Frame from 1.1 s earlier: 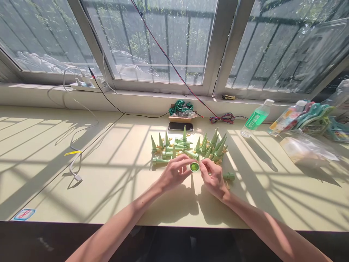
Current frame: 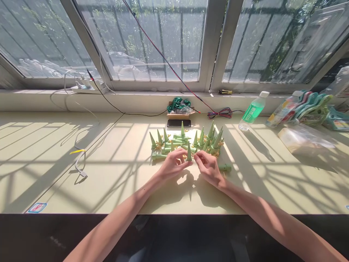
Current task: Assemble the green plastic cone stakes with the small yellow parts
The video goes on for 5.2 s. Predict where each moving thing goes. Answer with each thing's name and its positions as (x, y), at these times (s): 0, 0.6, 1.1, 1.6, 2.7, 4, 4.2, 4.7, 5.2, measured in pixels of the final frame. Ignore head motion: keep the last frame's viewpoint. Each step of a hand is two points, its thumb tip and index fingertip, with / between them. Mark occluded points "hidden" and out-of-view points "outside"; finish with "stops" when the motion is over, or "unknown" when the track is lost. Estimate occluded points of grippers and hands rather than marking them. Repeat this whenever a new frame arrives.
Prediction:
left hand: (194, 163)/(192, 160) (191, 155)/(190, 154) (191, 155)/(188, 165) (194, 162)/(192, 154) (190, 156)/(191, 163) (190, 154)/(190, 168) (191, 158)/(189, 165) (194, 164)/(191, 155) (192, 159)/(190, 157)

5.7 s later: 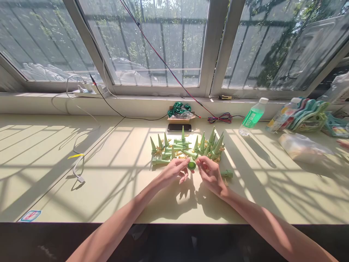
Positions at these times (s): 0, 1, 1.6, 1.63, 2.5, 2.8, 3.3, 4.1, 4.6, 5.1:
left hand: (191, 161)/(193, 172) (190, 157)/(190, 166) (192, 163)/(190, 168) (193, 163)/(190, 167) (193, 166)/(191, 159) (194, 167)/(193, 160) (187, 154)/(190, 168) (194, 165)/(192, 168) (194, 168)/(195, 162) (192, 161)/(191, 161)

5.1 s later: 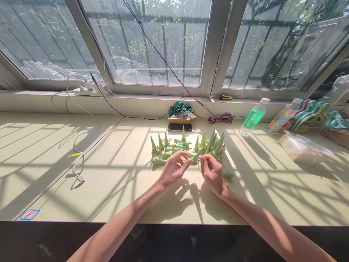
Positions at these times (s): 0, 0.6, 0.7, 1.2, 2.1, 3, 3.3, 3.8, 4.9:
green plastic cone stake with small yellow part: (195, 159) (193, 163) (194, 166) (192, 164) (192, 164) (195, 158) (195, 161) (194, 165) (192, 168)
left hand: (193, 161)/(192, 161) (193, 160)/(191, 174) (194, 163)/(190, 173) (195, 167)/(194, 159) (190, 156)/(192, 173) (195, 164)/(192, 160) (193, 158)/(191, 175) (194, 162)/(191, 172) (189, 155)/(192, 178)

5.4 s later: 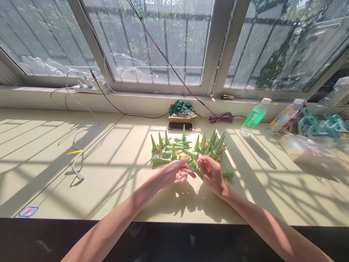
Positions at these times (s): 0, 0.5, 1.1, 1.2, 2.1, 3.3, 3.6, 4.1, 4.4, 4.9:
green plastic cone stake with small yellow part: (194, 167) (193, 168) (191, 165) (191, 163) (194, 162) (193, 163) (194, 159) (192, 163) (193, 164) (194, 161)
left hand: (191, 157)/(192, 170) (190, 155)/(196, 182) (192, 158)/(194, 166) (194, 163)/(192, 165) (191, 155)/(189, 172) (195, 168)/(194, 160) (195, 165)/(193, 157) (191, 155)/(194, 173) (194, 161)/(194, 169) (196, 169)/(195, 163)

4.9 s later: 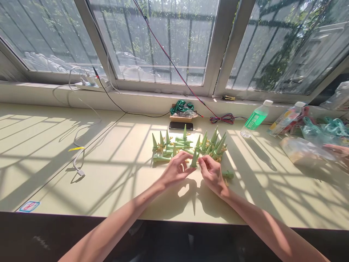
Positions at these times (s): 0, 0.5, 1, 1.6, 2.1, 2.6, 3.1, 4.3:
green plastic cone stake with small yellow part: (194, 160) (195, 160) (194, 165) (195, 164) (196, 159) (191, 164) (195, 160) (195, 167)
left hand: (197, 168)/(195, 163) (191, 154)/(192, 171) (195, 160)/(193, 171) (198, 170)/(197, 161) (197, 165)/(194, 159) (192, 156)/(191, 171) (197, 169)/(197, 163) (198, 167)/(193, 162)

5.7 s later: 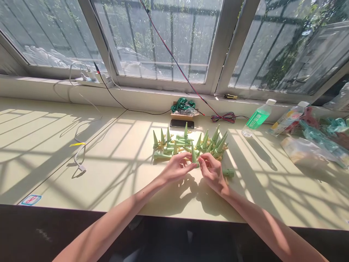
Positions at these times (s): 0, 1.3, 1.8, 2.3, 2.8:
green plastic cone stake with small yellow part: (194, 156) (195, 163) (196, 162) (197, 158) (194, 163)
left hand: (199, 165)/(196, 162) (196, 157)/(193, 170) (199, 167)/(195, 160) (194, 154)/(193, 165) (196, 158)/(195, 168)

